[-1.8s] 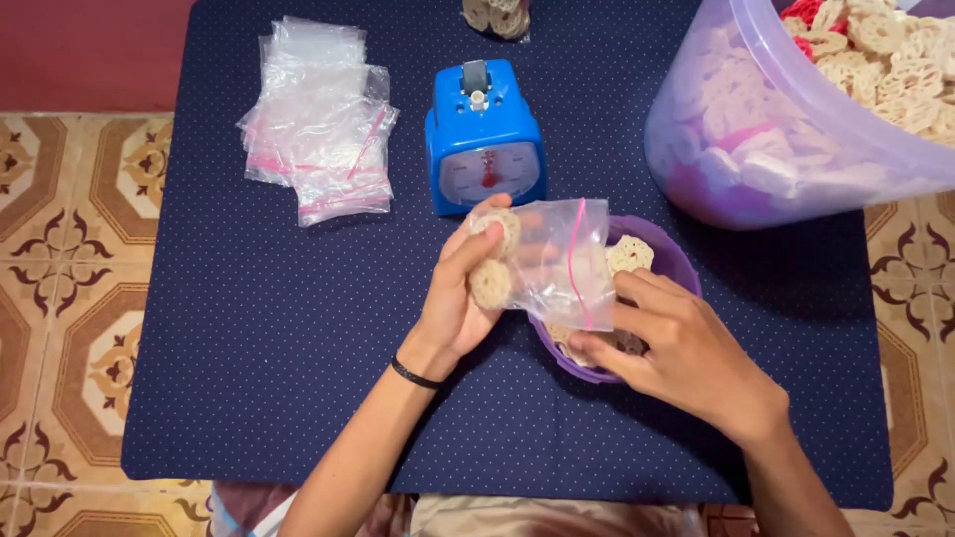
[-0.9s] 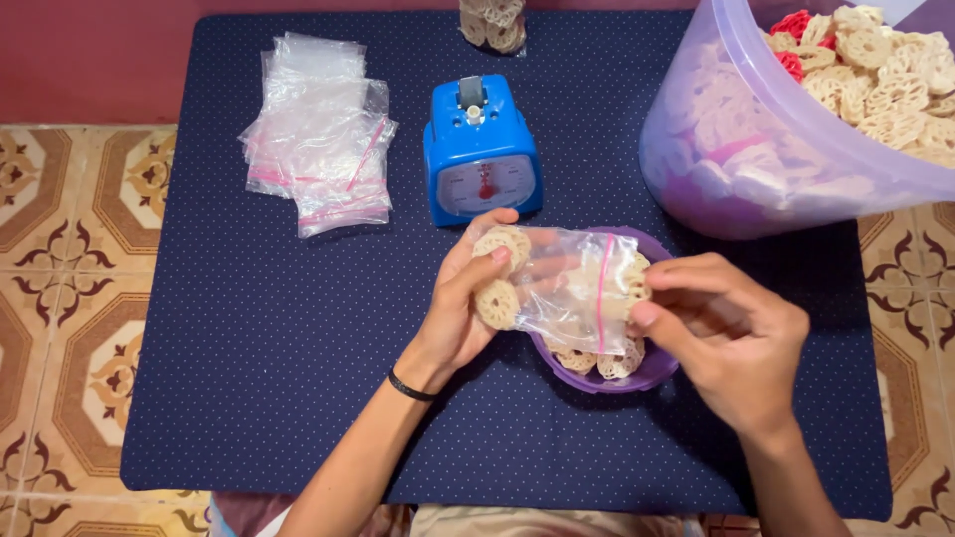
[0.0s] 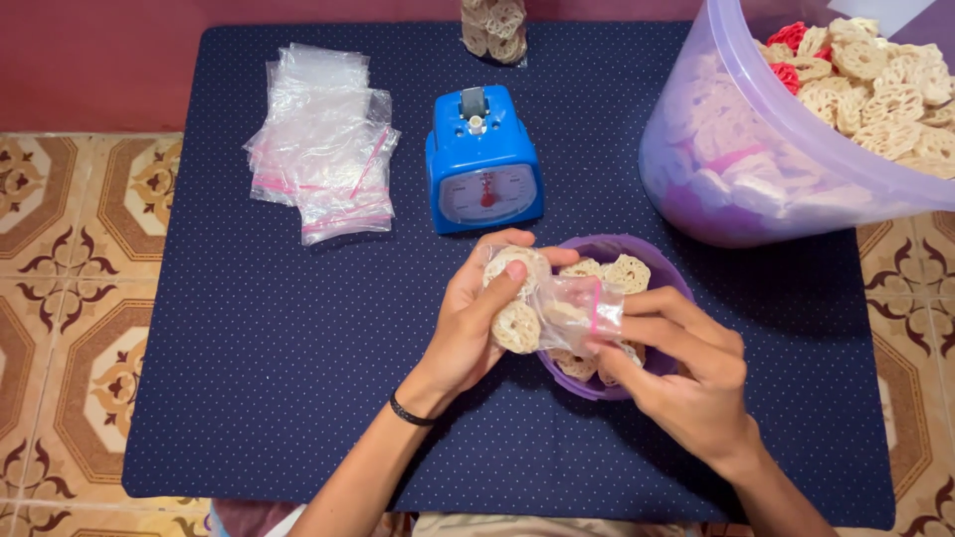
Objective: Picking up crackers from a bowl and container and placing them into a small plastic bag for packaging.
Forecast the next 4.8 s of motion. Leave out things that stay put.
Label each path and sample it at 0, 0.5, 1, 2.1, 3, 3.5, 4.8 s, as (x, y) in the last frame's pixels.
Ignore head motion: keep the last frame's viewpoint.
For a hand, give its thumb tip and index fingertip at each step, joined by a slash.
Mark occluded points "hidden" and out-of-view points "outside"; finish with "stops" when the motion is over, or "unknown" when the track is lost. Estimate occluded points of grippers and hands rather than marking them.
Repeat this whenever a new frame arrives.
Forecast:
clear zip bag with pink seal: (552, 304) (570, 301) (560, 294) (563, 296) (580, 302) (578, 299) (575, 308)
round beige lattice cracker: (576, 307) (603, 298) (584, 316) (564, 317) (570, 331) (576, 303) (547, 297)
left hand: (519, 267)/(531, 244) (519, 267)/(530, 241) (506, 256)/(521, 235) (505, 258)/(522, 237) (552, 314)/(539, 246) (544, 319)/(536, 247) (543, 322)/(542, 248)
right hand: (592, 340)/(608, 327) (629, 325)/(642, 305) (616, 317)/(623, 307) (582, 353)/(595, 319) (586, 346)/(594, 314) (596, 338)/(612, 322) (587, 334)/(586, 312)

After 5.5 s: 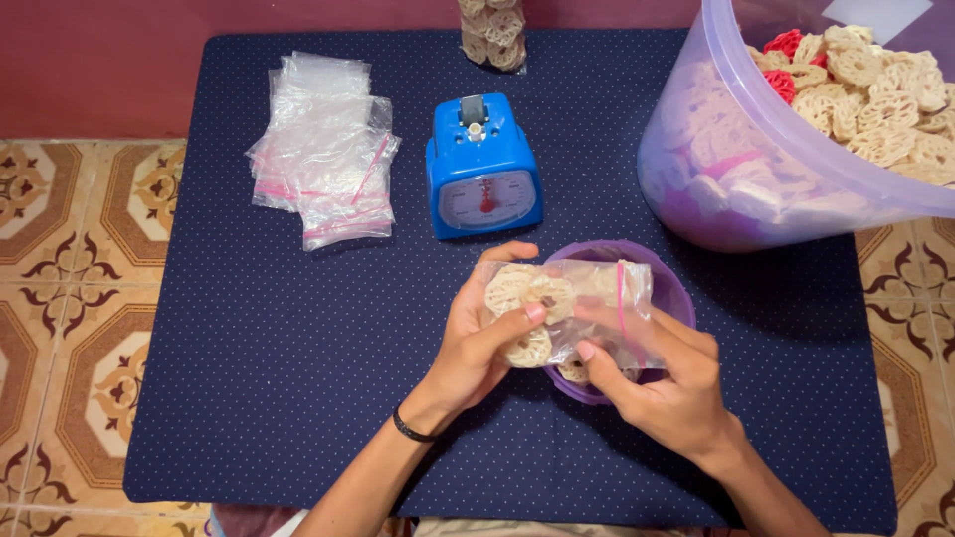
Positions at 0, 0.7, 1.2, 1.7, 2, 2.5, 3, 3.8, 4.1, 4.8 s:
round beige lattice cracker: (546, 300) (542, 303) (542, 302) (544, 302) (545, 299) (533, 300) (532, 303) (528, 298) (523, 303) (521, 302)
left hand: (540, 313)/(534, 252) (540, 311)/(537, 254) (533, 302)/(526, 251) (537, 312)/(531, 250) (508, 282)/(546, 257) (487, 267)/(539, 255) (525, 325)/(539, 262) (535, 309)/(539, 262) (540, 317)/(536, 252) (529, 308)/(538, 255)
right hand: (586, 342)/(584, 312) (588, 346)/(581, 312) (590, 352)/(572, 319) (593, 349)/(582, 313) (601, 346)/(590, 310) (589, 353)/(571, 305) (595, 357)/(580, 316) (592, 354)/(579, 311) (595, 361)/(571, 334) (602, 365)/(584, 353)

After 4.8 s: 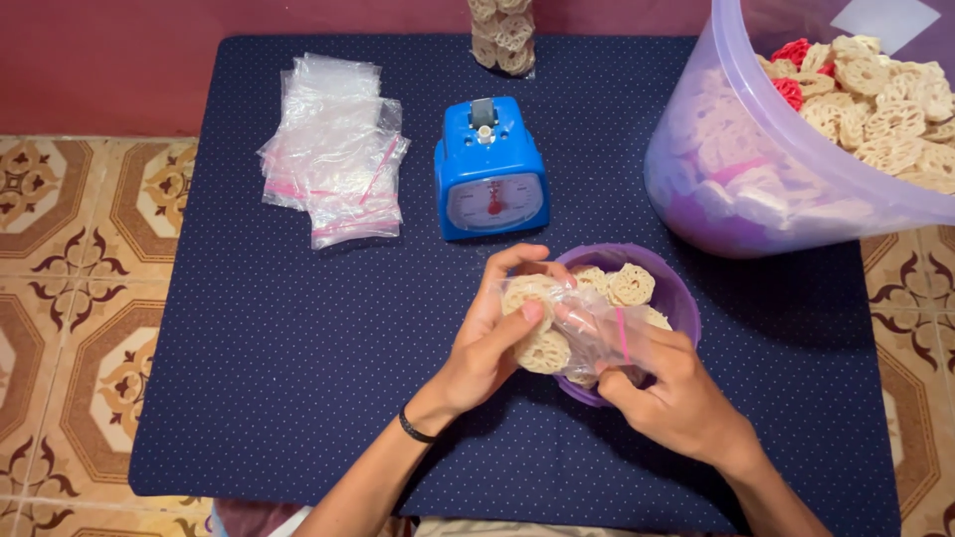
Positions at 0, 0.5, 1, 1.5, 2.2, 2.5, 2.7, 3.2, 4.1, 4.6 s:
clear zip bag with pink seal: (576, 328) (575, 328) (571, 329) (573, 329) (572, 333) (570, 331) (574, 326) (568, 335) (567, 339) (561, 346)
round beige lattice cracker: (527, 301) (527, 301) (526, 304) (523, 304) (525, 310) (525, 308) (521, 305) (527, 310) (520, 314) (521, 322)
left hand: (535, 307)/(544, 255) (538, 307)/(547, 261) (538, 314)/(549, 264) (536, 316)/(552, 260) (540, 325)/(558, 269) (536, 324)/(554, 268) (527, 312)/(547, 263) (535, 317)/(551, 269) (519, 315)/(536, 274) (522, 319)/(538, 286)
right hand: (606, 366)/(588, 353) (606, 368)/(575, 329) (605, 369)/(570, 320) (601, 369)/(588, 346) (604, 369)/(595, 365) (601, 370)/(584, 348) (599, 362)/(565, 328) (598, 375)/(552, 349) (598, 372)/(551, 350) (593, 385)/(545, 360)

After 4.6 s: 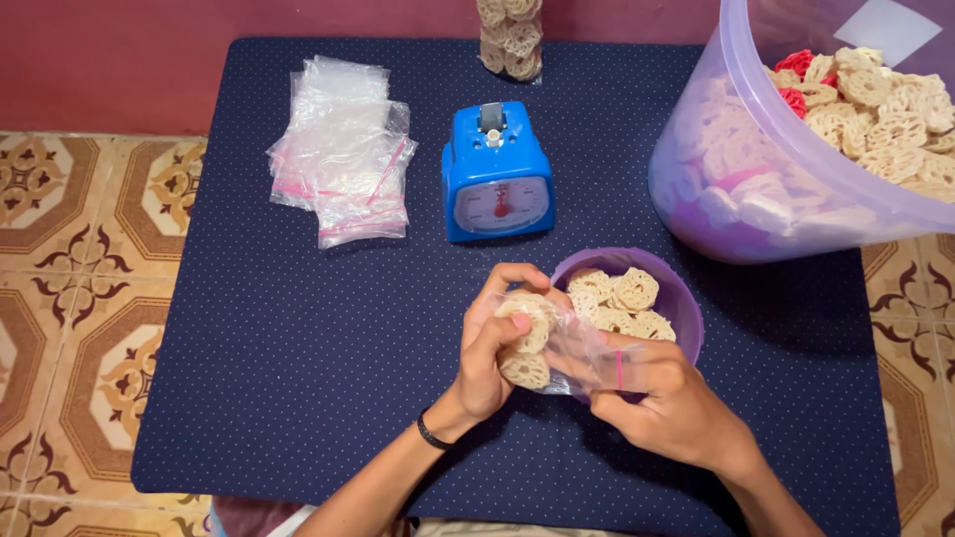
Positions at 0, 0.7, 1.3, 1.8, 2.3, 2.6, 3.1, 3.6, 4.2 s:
clear zip bag with pink seal: (564, 346) (564, 351) (587, 320) (627, 283) (593, 246) (585, 246) (577, 277) (567, 286) (567, 289)
round beige lattice cracker: (525, 322) (527, 323) (538, 306) (579, 289) (549, 236) (542, 243) (529, 265) (520, 279) (518, 282)
left hand: (527, 319)/(543, 286) (525, 321)/(540, 290) (531, 306)/(538, 268) (585, 347)/(579, 258) (563, 313)/(570, 259) (569, 316)/(576, 281) (548, 312)/(571, 261) (538, 297)/(565, 249) (521, 319)/(551, 256)
right hand: (596, 385)/(548, 360) (587, 392)/(548, 373) (581, 360)/(582, 341) (665, 310)/(663, 307) (606, 311)/(597, 255) (593, 308)/(599, 266) (614, 302)/(578, 278) (606, 312)/(570, 290) (589, 326)/(576, 296)

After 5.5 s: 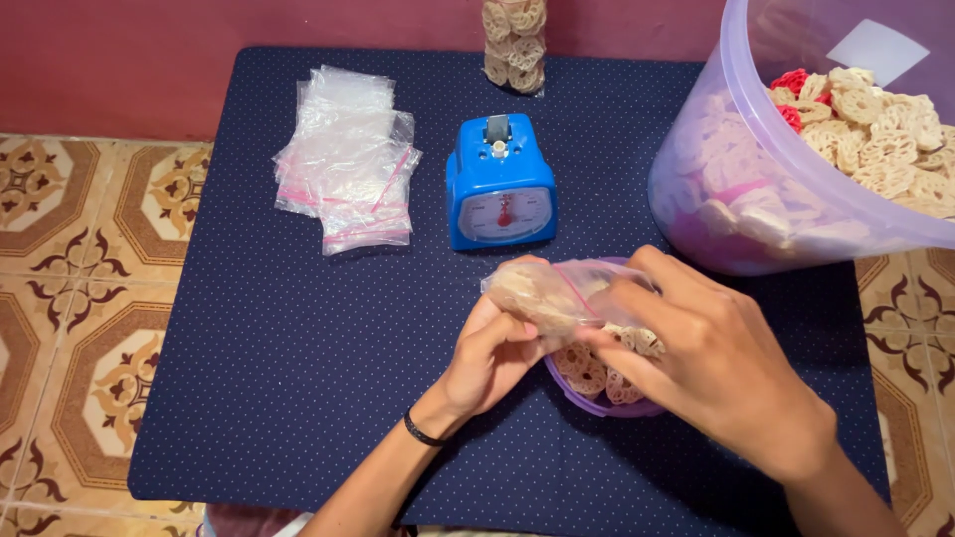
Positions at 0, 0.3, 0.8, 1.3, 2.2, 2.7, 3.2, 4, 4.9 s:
clear zip bag with pink seal: (564, 297) (558, 303) (552, 305) (552, 305) (555, 271) (537, 266) (547, 274) (571, 277) (581, 291)
round beige lattice cracker: (516, 288) (518, 291) (518, 292) (516, 288) (506, 273) (493, 267) (504, 271) (511, 272) (521, 279)
round whitish lattice cracker: hidden hidden hidden hidden hidden hidden hidden (711, 275) (633, 306)
left hand: (533, 333)/(548, 275) (537, 339)/(549, 271) (543, 331)/(549, 268) (538, 329)/(547, 267) (504, 303)/(521, 278) (488, 285)/(513, 263) (499, 290)/(536, 267) (512, 297)/(530, 264) (526, 308)/(543, 268)
right hand: (588, 339)/(607, 315) (589, 343)/(596, 332) (604, 347)/(581, 327) (589, 348)/(569, 327) (645, 298)/(649, 273) (641, 304)/(627, 272) (582, 338)/(555, 274) (692, 300)/(698, 238) (662, 317)/(672, 302)

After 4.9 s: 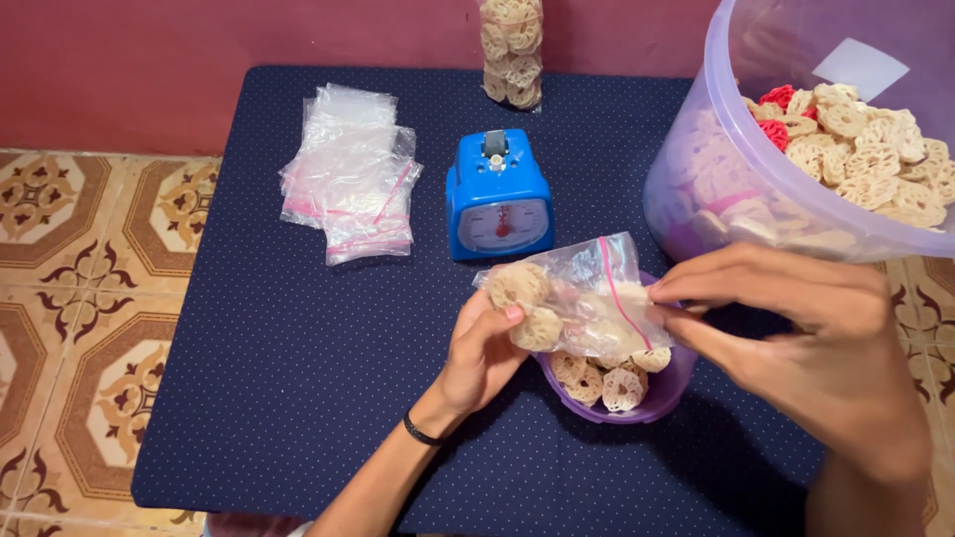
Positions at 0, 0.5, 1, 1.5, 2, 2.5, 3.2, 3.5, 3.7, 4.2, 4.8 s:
clear zip bag with pink seal: (575, 297) (555, 285) (557, 278) (581, 276) (562, 301) (558, 309) (550, 313) stops
round whitish lattice cracker: (622, 309) (588, 289) (590, 284) (556, 307) (548, 320) (550, 336) stops
left hand: (522, 314)/(539, 275) (511, 300)/(537, 256) (515, 303)/(545, 265) (528, 313)/(565, 263) (544, 330)/(560, 281) (535, 344)/(551, 286) (532, 341)/(541, 279) stops
right hand: (650, 319)/(659, 305) (624, 313)/(630, 283) (626, 327)/(633, 271) (620, 328)/(631, 245) (611, 346)/(619, 307) (581, 366)/(573, 330) (591, 366)/(571, 334) (586, 360)/(579, 345) (579, 365)/(577, 354) (569, 372)/(559, 354) (570, 369)/(573, 355)

